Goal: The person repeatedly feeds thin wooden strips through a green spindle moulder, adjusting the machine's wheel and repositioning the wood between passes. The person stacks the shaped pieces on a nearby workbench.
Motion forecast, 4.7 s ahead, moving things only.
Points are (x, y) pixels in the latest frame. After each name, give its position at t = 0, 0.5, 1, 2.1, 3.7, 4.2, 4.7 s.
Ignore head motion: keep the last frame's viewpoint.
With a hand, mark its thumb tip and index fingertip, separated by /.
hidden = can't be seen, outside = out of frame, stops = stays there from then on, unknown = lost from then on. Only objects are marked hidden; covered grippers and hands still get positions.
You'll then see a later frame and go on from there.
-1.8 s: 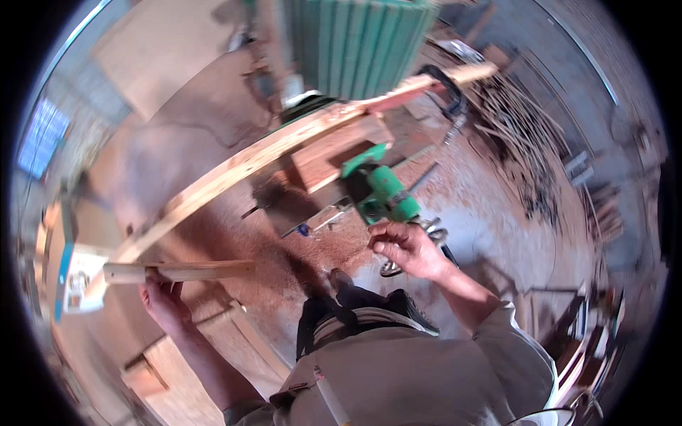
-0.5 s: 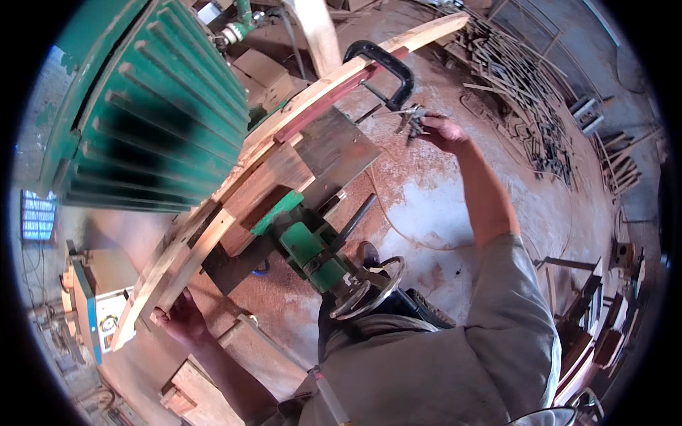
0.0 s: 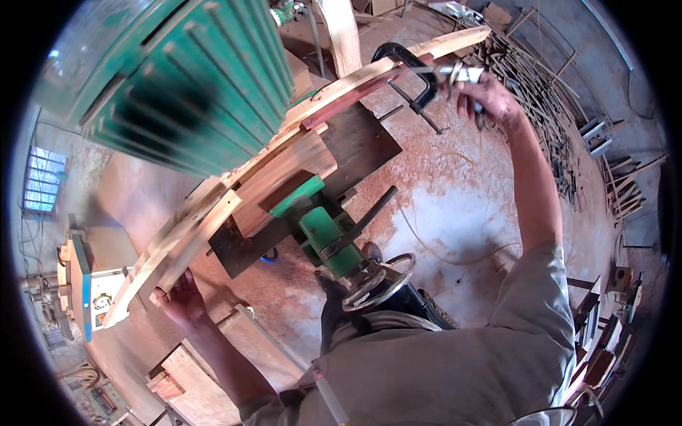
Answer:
pale wooden strip: (199, 241) (197, 221) (209, 204) (256, 165) (249, 171) (247, 174) (243, 176)
metal air blow gun: (460, 75) (430, 96) (437, 120) (447, 128) stops
left hand: (154, 286)/(162, 269) (148, 275)/(153, 254) (160, 241)/(168, 229) (206, 207)/(211, 203) (214, 204)/(216, 205) stops
right hand: (455, 86)/(449, 88) (423, 107)/(430, 118) (447, 124)/(441, 117) (435, 171)/(434, 161) unknown

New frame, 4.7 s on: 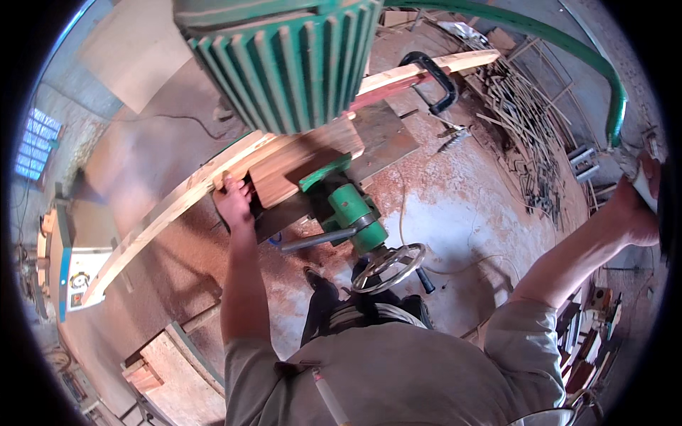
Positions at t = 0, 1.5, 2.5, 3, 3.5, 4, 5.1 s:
pale wooden strip: (263, 153) (273, 145) (177, 205) (200, 215) (225, 194) (238, 166) (266, 151)
steel clamp lever: (313, 241) (313, 241) (313, 241) (313, 241) (313, 241) (313, 241) (384, 201)
left hand: (228, 175)/(230, 180) (233, 173)/(241, 171) (133, 231)/(137, 227) (163, 271)/(157, 258) (175, 245)/(183, 236) (178, 205)/(185, 198) (225, 177)/(229, 177)

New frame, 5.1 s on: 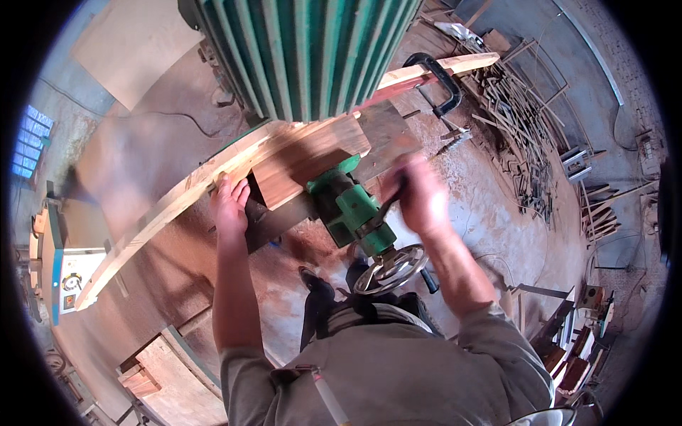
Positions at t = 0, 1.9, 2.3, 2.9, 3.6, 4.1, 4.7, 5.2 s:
pale wooden strip: (266, 149) (272, 145) (269, 146) (268, 147) (265, 147) (275, 141) (278, 144) (163, 237)
long green feed lever with pale grip: hidden hidden (629, 123) (593, 170) (526, 205) hidden hidden hidden
steel clamp lever: (390, 202) (318, 240) (318, 240) (318, 240) (318, 240) (318, 240) (405, 195) (385, 217)
left hand: (225, 176)/(228, 176) (224, 176)/(226, 176) (223, 175)/(226, 177) (223, 175)/(226, 177) (219, 176)/(222, 177) (222, 173)/(229, 172) (221, 175)/(229, 174) (110, 273)/(114, 259)

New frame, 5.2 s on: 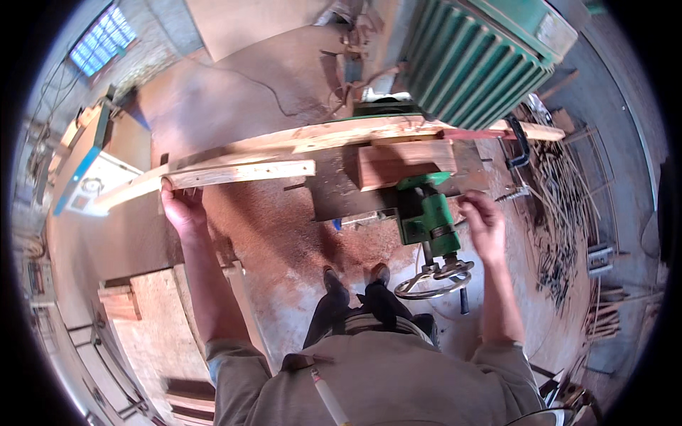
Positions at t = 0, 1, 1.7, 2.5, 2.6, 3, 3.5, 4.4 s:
pale wooden strip: (240, 173) (173, 298) (119, 308) (121, 301) stops
reddish wooden strip: hidden (197, 414) (197, 414) (197, 414) (197, 414) (205, 416) (176, 398) (281, 237)
left hand: (165, 180)/(175, 170) (217, 297)/(208, 292) (128, 301)/(131, 306) (174, 357)/(164, 361) (181, 382)/(172, 388) (203, 414)/(198, 423) (173, 398)/(170, 399) (202, 229)/(213, 226)
right hand: (463, 206)/(461, 196) (238, 320)/(221, 297) (271, 295)/(275, 280) (246, 286)/(249, 278) (239, 282)/(241, 274) (247, 288)/(248, 283) (274, 301)/(275, 295) (356, 257)/(354, 232)

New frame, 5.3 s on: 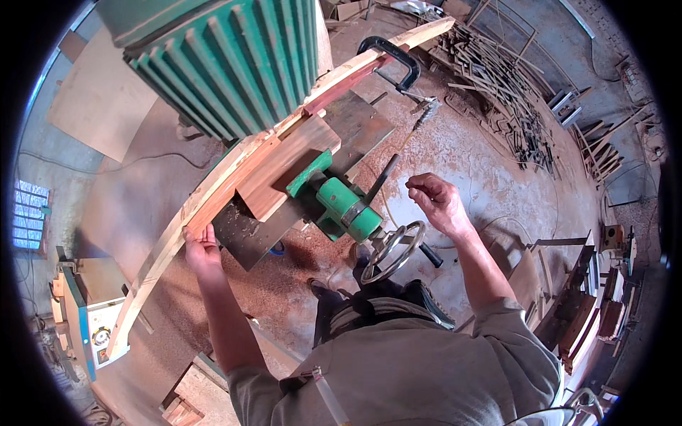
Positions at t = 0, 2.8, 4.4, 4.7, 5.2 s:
reddish wooden strip: (229, 186) (248, 165) (250, 156) (248, 161) (235, 178)
steel clamp lever: (382, 179) (382, 179) (382, 179) (293, 246) (382, 178)
left hand: (183, 229)/(190, 222) (213, 199)/(223, 205) (218, 197)/(224, 198) (215, 200)/(221, 200) (203, 218)/(208, 213)

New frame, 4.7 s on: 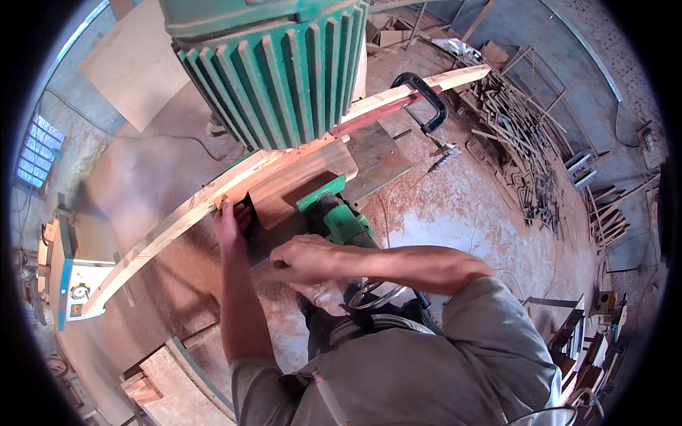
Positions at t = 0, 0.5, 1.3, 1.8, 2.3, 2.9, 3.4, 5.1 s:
reddish wooden strip: (266, 168) (253, 182) (206, 239) (220, 210) (234, 193) (263, 172) stops
steel clamp lever: (293, 261) (391, 214) (391, 214) (391, 214) (391, 214) (391, 214) (393, 215) (308, 258)
left hand: (226, 198)/(232, 199) (211, 211)/(217, 208) (165, 282)/(157, 268) (172, 259)/(180, 251) (181, 225)/(188, 223) (212, 205)/(217, 203) (228, 198)/(229, 197) (217, 203)/(225, 202)
right hand: (272, 269)/(289, 263) (429, 178)/(423, 179) (189, 244)/(195, 233) (224, 211)/(226, 214) (322, 266)/(315, 253) (429, 198)/(429, 191) (416, 184)/(407, 191) unknown

